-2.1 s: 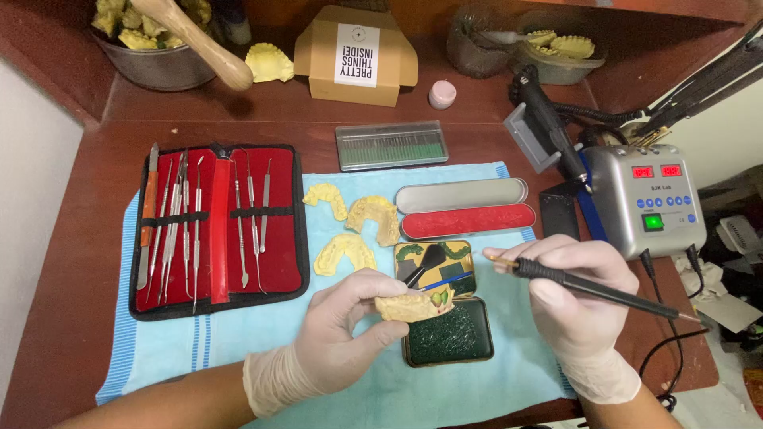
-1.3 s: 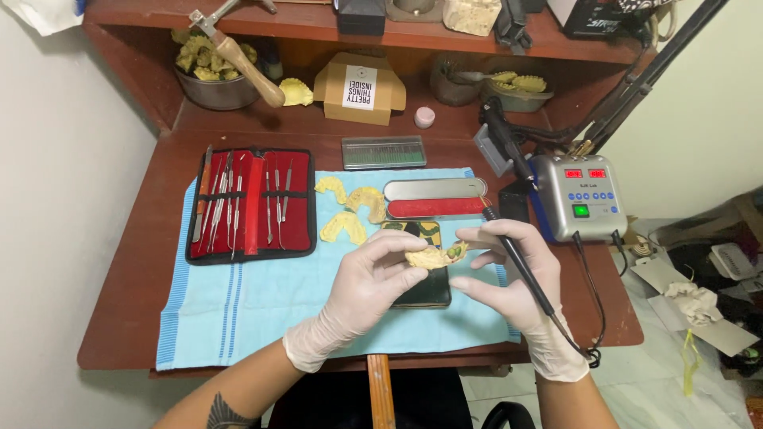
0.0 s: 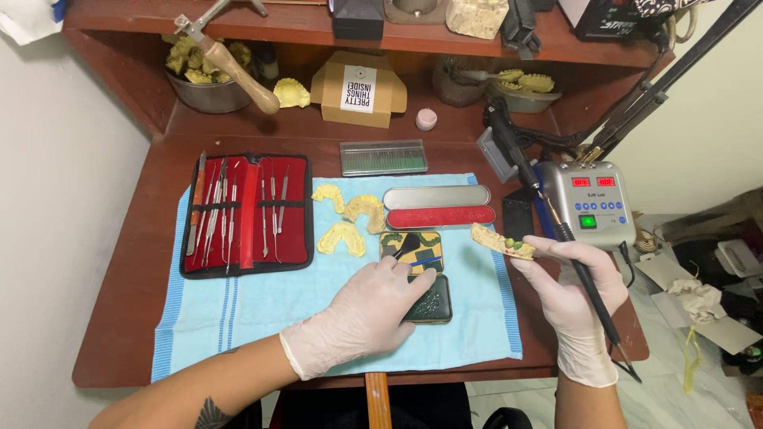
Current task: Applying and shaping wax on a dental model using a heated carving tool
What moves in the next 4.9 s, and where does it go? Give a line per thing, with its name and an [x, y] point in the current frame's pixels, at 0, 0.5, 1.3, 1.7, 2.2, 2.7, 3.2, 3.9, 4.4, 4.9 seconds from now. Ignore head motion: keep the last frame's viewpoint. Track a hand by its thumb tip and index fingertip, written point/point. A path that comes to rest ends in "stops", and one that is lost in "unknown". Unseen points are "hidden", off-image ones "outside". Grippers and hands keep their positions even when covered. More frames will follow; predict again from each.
dental model with green wax teeth: [502, 243] [502, 243] [494, 242] [494, 244] [512, 235] [541, 224] [525, 227] [515, 232] stops
black heated wax carving pen: [581, 268] [577, 270] [565, 268] [564, 267] [583, 273] [614, 268] [594, 265] [582, 266] [580, 270] [586, 275]
camouflage tin of green wax: [415, 276] [392, 294] [264, 318] [265, 317] [263, 322] [263, 322] [263, 322] [258, 322] [269, 310] [306, 304]
long silver tin of red wax: [439, 207] [439, 207] [439, 207] [439, 207] [436, 208] [445, 261] [397, 310] stops
left hand: [408, 321]/[426, 275] [378, 346]/[399, 299] [264, 379]/[270, 320] [252, 378]/[271, 307] [410, 241]/[419, 218] [408, 270]/[428, 270] [373, 358]/[370, 304] [261, 387]/[258, 310] [281, 373]/[267, 309] [310, 366]/[301, 302]
right hand: [514, 260]/[554, 251] [513, 260]/[550, 252] [506, 257]/[537, 251] [503, 260]/[538, 253] [522, 256]/[561, 249] [551, 243]/[593, 244] [534, 244]/[571, 246] [525, 247]/[561, 248] stops

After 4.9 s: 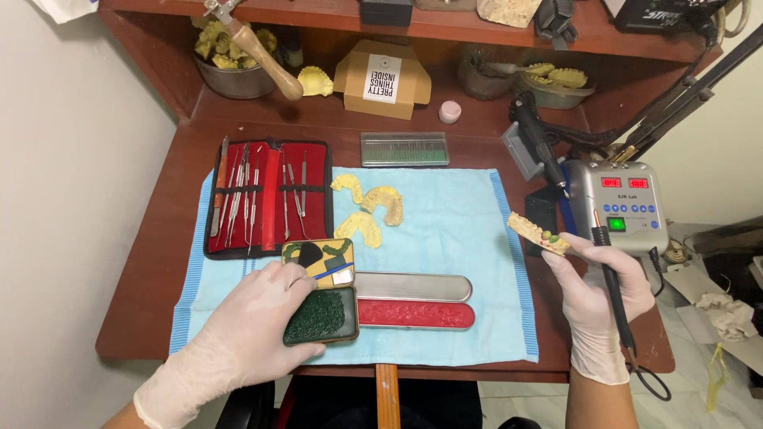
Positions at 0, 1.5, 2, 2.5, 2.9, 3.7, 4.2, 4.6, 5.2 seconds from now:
dental model with green wax teeth: [538, 235] [505, 228] [459, 219] [457, 216] [428, 234] [379, 238] [385, 260] stops
black heated wax carving pen: [610, 276] [589, 265] [544, 245] [540, 243] [513, 255] [489, 263] [482, 280] stops
camouflage tin of green wax: [320, 290] [456, 206] stops
long silver tin of red wax: [410, 302] [410, 302] [411, 302] [419, 278] [413, 270] stops
left hand: [321, 352]/[314, 288] [444, 246]/[444, 164] [390, 340]/[402, 294] [395, 299]/[391, 275] [402, 280]/[386, 204] [381, 250]/[379, 226] [387, 274]/[387, 246] [387, 272]/[381, 242] [388, 274]/[378, 253]
right hand: [548, 250]/[585, 253] [521, 251]/[562, 241] [481, 244]/[521, 230] [478, 242]/[517, 227] [448, 257]/[483, 240] [468, 258]/[461, 247] [442, 284]/[446, 270] [441, 280]/[445, 274] [443, 279]/[450, 282]

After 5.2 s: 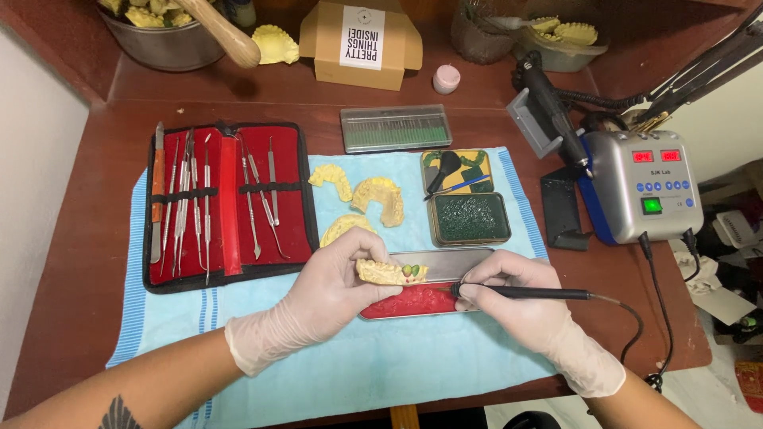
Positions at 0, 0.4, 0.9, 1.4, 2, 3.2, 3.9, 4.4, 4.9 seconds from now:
left hand: [399, 291]/[384, 266] [399, 291]/[384, 266] [401, 292]/[387, 267] [399, 292]/[389, 263] [398, 291]/[388, 262] [398, 291]/[388, 262] [399, 292]/[388, 264] [396, 283]/[392, 251] [398, 286]/[394, 255]

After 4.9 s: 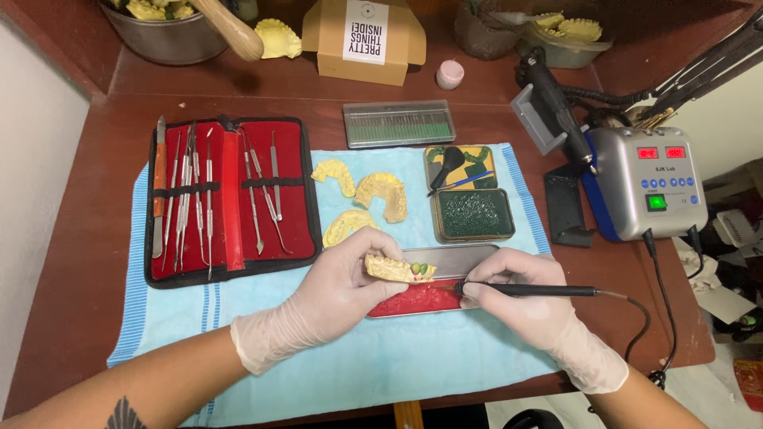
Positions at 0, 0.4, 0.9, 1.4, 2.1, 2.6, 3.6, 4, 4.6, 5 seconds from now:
dental model with green wax teeth: [399, 269] [400, 269] [400, 269] [399, 268] [400, 269] [399, 266] [406, 302] stops
black heated wax carving pen: [519, 290] [519, 289] [519, 288] [520, 287] [518, 287] [570, 300] [556, 316] stops
left hand: [402, 283]/[397, 252] [402, 284]/[398, 253] [401, 283]/[397, 252] [402, 283]/[397, 252] [402, 283]/[398, 253] [400, 283]/[396, 258] [409, 318]/[396, 284] stops
right hand: [461, 290]/[464, 284] [460, 289]/[465, 283] [463, 288]/[466, 284] [463, 286]/[468, 283] [464, 286]/[468, 284] [509, 294]/[515, 288] [495, 321]/[507, 299] [481, 322]/[495, 301] stops

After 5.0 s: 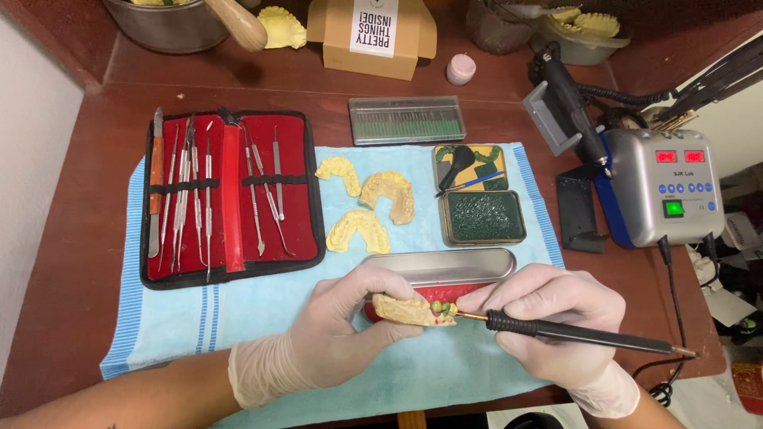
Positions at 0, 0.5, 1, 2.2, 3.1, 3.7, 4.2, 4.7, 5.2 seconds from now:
dental model with green wax teeth: [414, 311] [414, 312] [414, 313] [415, 313] [404, 363] [391, 359] [387, 341] [389, 341] [406, 358]
black heated wax carving pen: [568, 331] [568, 332] [569, 332] [569, 333] [564, 318] [534, 310] [524, 308] stops
left hand: [416, 328]/[405, 296] [416, 329]/[407, 300] [416, 329]/[407, 298] [417, 331]/[407, 302] [388, 370]/[403, 318] [414, 411]/[395, 309] [399, 382]/[390, 298] [406, 385]/[391, 290] [422, 422]/[397, 301]
right hand: [492, 332]/[508, 314] [492, 334]/[508, 316] [495, 334]/[511, 316] [493, 333]/[508, 316] [493, 326]/[506, 309] [474, 312]/[485, 306] [466, 310]/[476, 304] stops

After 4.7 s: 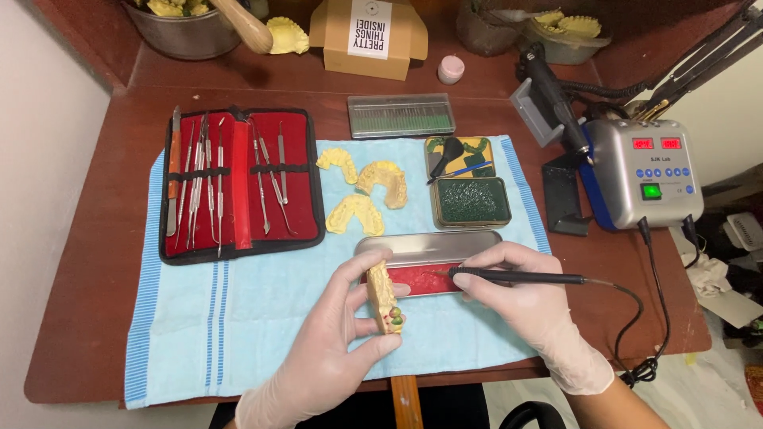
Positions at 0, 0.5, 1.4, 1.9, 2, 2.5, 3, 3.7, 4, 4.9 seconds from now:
dental model with green wax teeth: [384, 299] [398, 311] [396, 303] stops
black heated wax carving pen: [510, 275] [512, 278] [510, 279] [510, 280] [511, 280] [510, 281] [509, 281] [509, 282] [510, 282] [539, 313]
left hand: [399, 337]/[386, 256] [412, 363]/[391, 265] [412, 343]/[383, 264] stops
right hand: [458, 278]/[467, 273] [459, 280]/[468, 276] [458, 280]/[466, 278] [457, 280]/[468, 280] [459, 280]/[468, 280] [457, 281]/[468, 281] [456, 279]/[467, 279] [456, 281]/[466, 281] [457, 281]/[468, 281] [480, 322]/[489, 293]

